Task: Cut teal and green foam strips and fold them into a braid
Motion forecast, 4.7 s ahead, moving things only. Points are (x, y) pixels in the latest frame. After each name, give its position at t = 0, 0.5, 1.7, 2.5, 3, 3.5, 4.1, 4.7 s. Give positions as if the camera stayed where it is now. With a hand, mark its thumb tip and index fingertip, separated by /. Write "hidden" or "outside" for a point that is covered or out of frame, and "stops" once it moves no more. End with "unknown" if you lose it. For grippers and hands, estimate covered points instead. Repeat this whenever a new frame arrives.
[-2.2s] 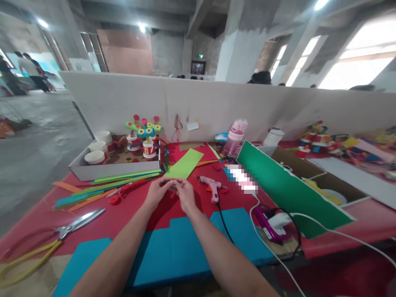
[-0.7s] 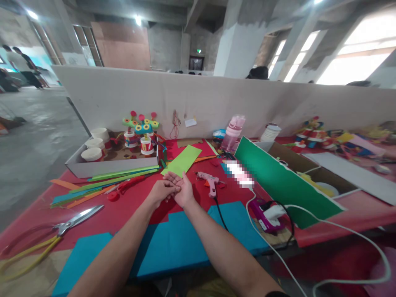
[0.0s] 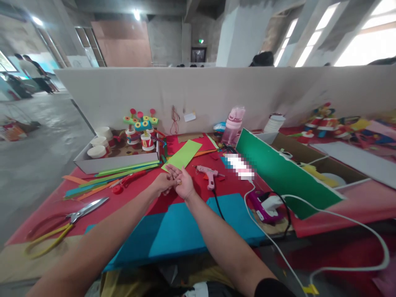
large scissors with red and yellow handles: (70, 219) (70, 219) (70, 219) (70, 219) (68, 223) (114, 200) (158, 179) (160, 181)
small folded multicolored foam braid: (173, 179) (177, 184) (164, 178) (173, 171) (172, 172) (173, 171) (181, 165) (178, 165)
left hand: (183, 181)/(172, 184) (175, 179)/(173, 182) (167, 179)/(165, 179) (116, 181)/(117, 181) (69, 222)/(71, 219) unknown
right hand: (182, 166)/(169, 167) (190, 164)/(174, 164) (164, 178)/(163, 175) (173, 170)/(175, 169) (173, 171)/(173, 170) (175, 170)/(177, 168) (181, 166)/(184, 165) (177, 167)/(181, 165)

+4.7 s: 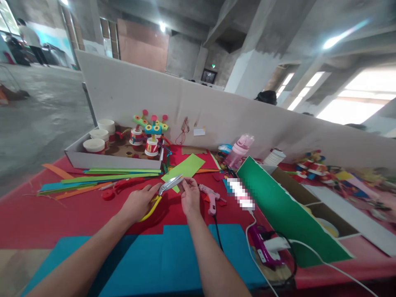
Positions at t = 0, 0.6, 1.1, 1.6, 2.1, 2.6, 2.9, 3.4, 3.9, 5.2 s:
large scissors with red and yellow handles: (160, 191) (160, 193) (160, 193) (160, 192) (160, 193) (151, 182) (152, 185) (152, 188) (128, 206) (111, 202)
small folded multicolored foam braid: (184, 179) (184, 180) (183, 180) (183, 180) (182, 180) (179, 183) (180, 186) (179, 187) stops
left hand: (154, 197)/(161, 185) (155, 198)/(161, 185) (155, 198)/(161, 188) (156, 198)/(161, 188) (156, 198)/(160, 190) (146, 189)/(150, 179) (147, 190)/(151, 181) (146, 192)/(151, 183) (124, 211)/(127, 202) (175, 186)/(174, 185)
right hand: (183, 181)/(187, 180) (183, 181)/(186, 180) (182, 181)/(186, 180) (182, 182)/(185, 180) (182, 181)/(185, 180) (185, 180)/(179, 179) (184, 181)/(178, 179) (183, 182)/(176, 182) (179, 182)/(176, 182) (187, 184)/(183, 183)

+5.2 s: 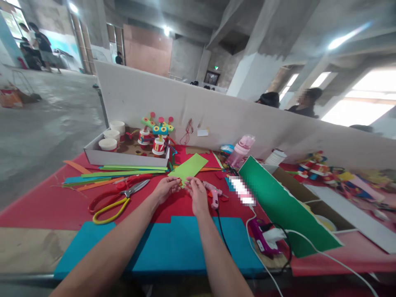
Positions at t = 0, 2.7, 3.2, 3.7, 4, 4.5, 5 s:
pink hot glue gun: (213, 191) (213, 191) (213, 191) (223, 183) (213, 187) (203, 186) (201, 184)

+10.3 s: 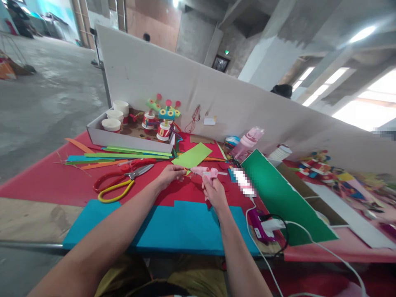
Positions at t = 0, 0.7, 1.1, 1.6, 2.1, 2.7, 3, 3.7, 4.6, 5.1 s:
pink hot glue gun: (209, 174) (213, 176) (215, 177) (216, 181) stops
small folded multicolored foam braid: (187, 172) (188, 172) (185, 169) (181, 163) (185, 164) (184, 162) (182, 162) (189, 164) stops
left hand: (188, 172)/(188, 171) (188, 171)/(188, 169) (187, 169)/(185, 168) (181, 160)/(181, 157) (184, 163)/(185, 158) (176, 159)/(181, 157) (177, 160)/(182, 160) (181, 167)/(191, 163) stops

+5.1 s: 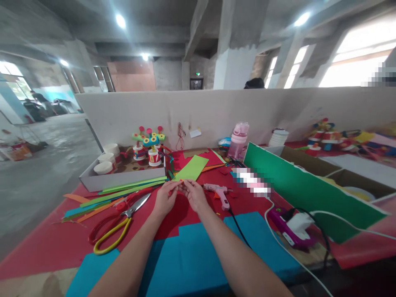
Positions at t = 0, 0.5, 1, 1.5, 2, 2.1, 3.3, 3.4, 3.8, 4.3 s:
small folded multicolored foam braid: (181, 185) (183, 185) (180, 188) (177, 188) stops
left hand: (178, 188)/(184, 182) (171, 182)/(169, 187) (171, 183)/(170, 187) (177, 190)/(175, 188) stops
right hand: (183, 180)/(185, 180) (185, 182)/(186, 181) (181, 185)/(181, 185) (178, 185)/(179, 187) (176, 187)/(175, 186) (176, 186)/(175, 185) (173, 189)/(173, 187) stops

